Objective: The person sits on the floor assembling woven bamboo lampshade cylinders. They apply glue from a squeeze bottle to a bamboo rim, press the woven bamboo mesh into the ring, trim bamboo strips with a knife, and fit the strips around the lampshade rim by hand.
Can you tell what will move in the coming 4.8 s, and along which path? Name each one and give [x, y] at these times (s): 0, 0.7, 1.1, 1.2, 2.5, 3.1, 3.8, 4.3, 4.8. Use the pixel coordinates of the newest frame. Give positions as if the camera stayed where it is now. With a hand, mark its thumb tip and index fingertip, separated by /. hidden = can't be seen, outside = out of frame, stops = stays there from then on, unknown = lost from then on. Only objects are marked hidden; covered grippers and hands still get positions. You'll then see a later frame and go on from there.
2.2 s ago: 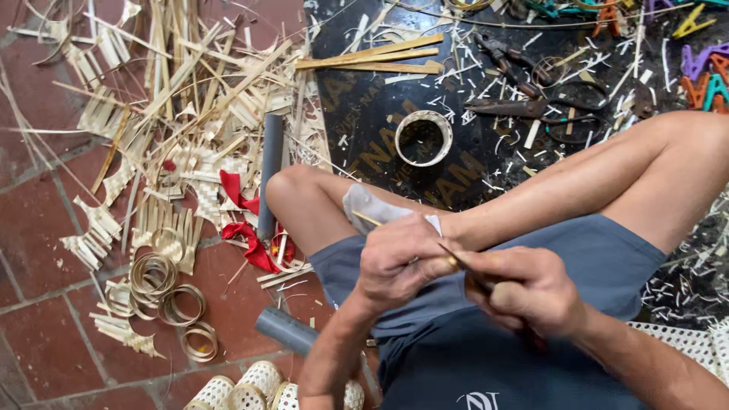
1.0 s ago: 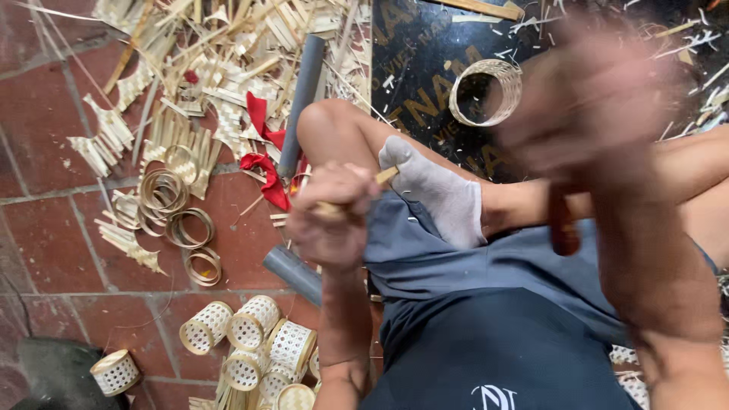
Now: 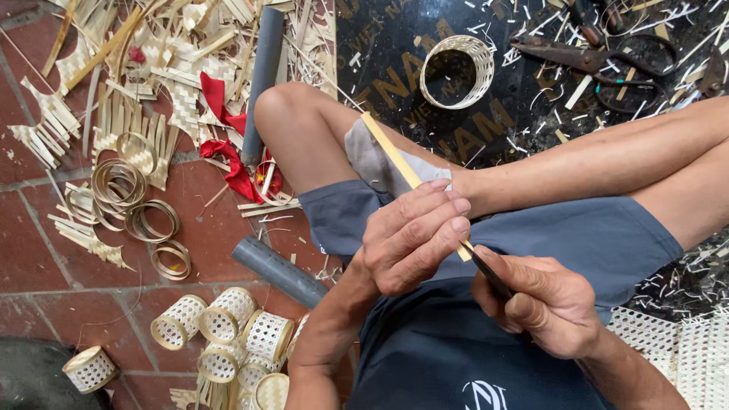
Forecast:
knife with red handle: [497, 285] [525, 275] [532, 281] [513, 271] outside [693, 2] stops
bamboo rim strip: [417, 184] [440, 197] [506, 262] [518, 256] outside [508, 36] [546, 134] [539, 191] [511, 169]
thin straight bamboo strip: hidden hidden [565, 295] [575, 272] outside stops
gray plastic pipe: [262, 85] [262, 85] [262, 85] [262, 85] [262, 85] [264, 68] [385, 61] [452, 119] [426, 140]
left hand: [458, 233]/[459, 222] [442, 215]/[462, 198] [449, 196]/[463, 188] [447, 198]/[463, 189] outside [262, 95]/[243, 82] [369, 147]/[397, 130] [408, 171]/[457, 175] [391, 186]/[437, 179]
right hand: [523, 308]/[488, 257] [529, 295]/[494, 225] [514, 290]/[487, 218] [506, 251]/[477, 198] [657, 19]/outside [591, 24]/[577, 23] [675, 145]/[636, 149] [716, 176]/[682, 178] [624, 110]/[607, 118]

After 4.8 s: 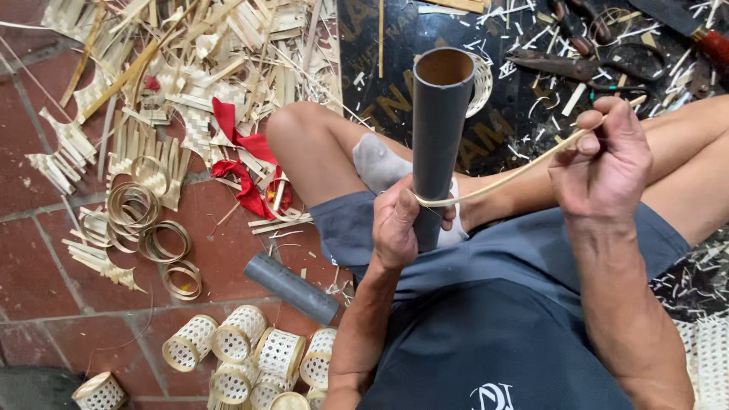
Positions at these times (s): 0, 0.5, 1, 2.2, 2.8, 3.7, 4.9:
bamboo rim strip: [518, 172] [467, 190] [422, 184] [424, 175] [344, 159] [385, 155] [382, 147]
gray plastic pipe: [436, 146] [502, 219] [402, 128] [460, 128] [367, 119] [264, 139] [264, 139]
dark cutting pliers: [579, 23] [579, 23] [579, 23] [579, 23] [579, 23] [579, 23] outside
left hand: [403, 192]/[447, 184] [448, 250]/[462, 255] [377, 166]/[421, 170] [405, 183]/[436, 190] [371, 181]/[346, 151] [326, 207]/[320, 185] [391, 168]/[403, 155]
right hand: [624, 111]/[608, 120] [451, 75]/[442, 89] [495, 245]/[499, 226] [443, 190]/[442, 143] [394, 121]/[380, 92] [333, 209]/[315, 182] [567, 22]/outside

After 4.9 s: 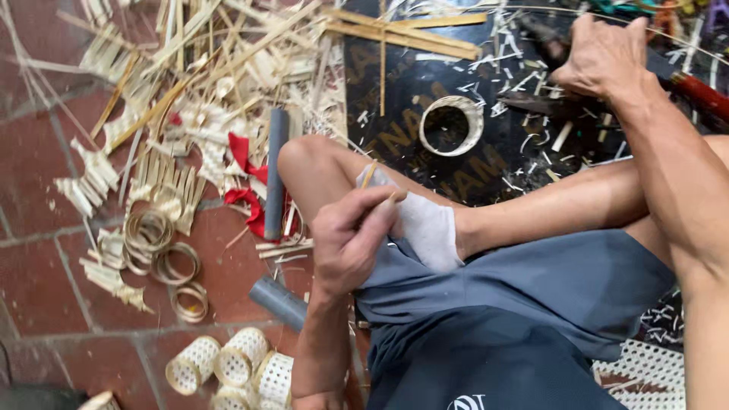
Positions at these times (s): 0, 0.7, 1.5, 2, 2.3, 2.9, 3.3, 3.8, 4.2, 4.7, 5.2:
bamboo rim strip: [382, 188] [382, 209] [359, 225] [390, 273] [336, 230] [368, 214] [366, 223] [360, 229] [363, 226] [326, 230] [386, 174]
dark cutting pliers: [549, 40] [477, 215] [459, 246] [485, 266] [515, 225] [473, 225] [471, 244] [460, 252] [463, 267] [517, 141] [548, 69]
left hand: [389, 207]/[400, 195] [437, 215]/[440, 203] [426, 242]/[420, 236] [333, 239]/[361, 230] [268, 194]/[283, 169] [427, 222]/[433, 209] [433, 237]/[428, 233] [421, 248]/[419, 242] [427, 256]/[421, 256] [321, 296]/[330, 270] [258, 193]/[274, 185]
right hand: [557, 69]/[579, 43] [483, 237]/[479, 184] [464, 263]/[448, 228] [486, 274]/[473, 245] [514, 243]/[506, 198] [481, 246]/[483, 193] [472, 265]/[463, 236] [466, 273]/[458, 236] [460, 289]/[452, 270] [517, 168]/[515, 141] [542, 86]/[537, 81]

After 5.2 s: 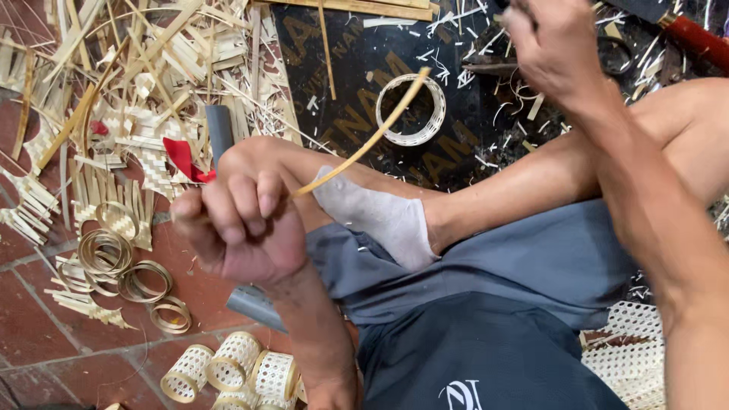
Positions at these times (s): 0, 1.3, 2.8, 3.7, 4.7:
bamboo rim strip: [336, 171] [582, 68] [409, 110] [407, 101] [405, 101]
dark cutting pliers: [515, 11] [548, 31] [548, 31] hidden hidden
left hand: [185, 219]/[199, 211] [403, 102]/[410, 93] [406, 174]/[410, 159] [418, 142]/[408, 145] [406, 146]/[405, 142]
right hand: [510, 35]/[503, 28] [699, 55]/[686, 93] [448, 155]/[442, 143] [445, 157]/[439, 149] [435, 158]/[434, 148]

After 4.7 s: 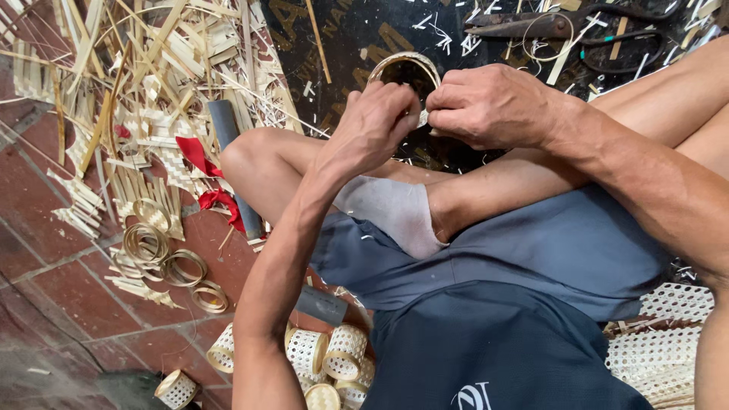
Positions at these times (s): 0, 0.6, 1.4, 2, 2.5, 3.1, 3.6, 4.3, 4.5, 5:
bamboo rim strip: [404, 71] [407, 71] [414, 248] [413, 231] [411, 218] [414, 221] [416, 225] [389, 235] [391, 242] [401, 247]
woven bamboo cylinder: [404, 89] [408, 92] [390, 203] [394, 200] [379, 195] [379, 186] [395, 192] [360, 204] [365, 203] [376, 203]
left hand: [411, 120]/[410, 117] [412, 135]/[411, 125] [389, 285]/[398, 259] [392, 259]/[398, 241] [379, 240]/[392, 230] [375, 235]/[390, 217] [415, 251]/[420, 221] [364, 255]/[369, 243] [376, 261]/[386, 241] [379, 266]/[391, 246]
right hand: [442, 132]/[439, 121] [450, 131]/[441, 117] [453, 249]/[430, 240] [460, 241]/[438, 229] [418, 180]/[396, 154] [410, 157]/[433, 148] [434, 173]/[432, 157] [369, 203]/[354, 191] [418, 248]/[395, 235] [439, 251]/[410, 233]

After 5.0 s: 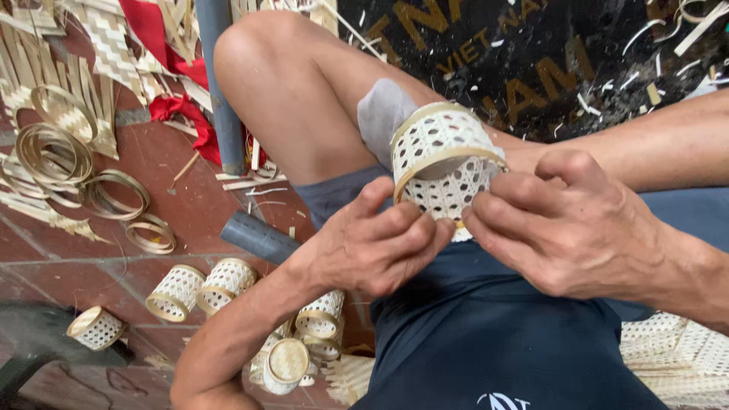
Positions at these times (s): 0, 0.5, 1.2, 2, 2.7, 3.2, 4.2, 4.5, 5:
bamboo rim strip: [458, 225] [470, 246] [472, 254] [468, 274] [481, 283] [527, 237] hidden hidden hidden
woven bamboo cylinder: [448, 167] [461, 191] [453, 203] [458, 226] [464, 225] [495, 178] outside outside [509, 21]
left hand: [419, 242]/[448, 223] [423, 270]/[440, 245] [425, 279]/[438, 246] [431, 296]/[444, 269] [438, 302]/[468, 272] [460, 271]/[485, 250] outside [462, 1]/outside outside
right hand: [505, 238]/[475, 211] [511, 254]/[498, 229] [525, 252]/[503, 233] [519, 280]/[508, 265] [523, 283]/[514, 272] [552, 254]/[609, 195] outside outside outside

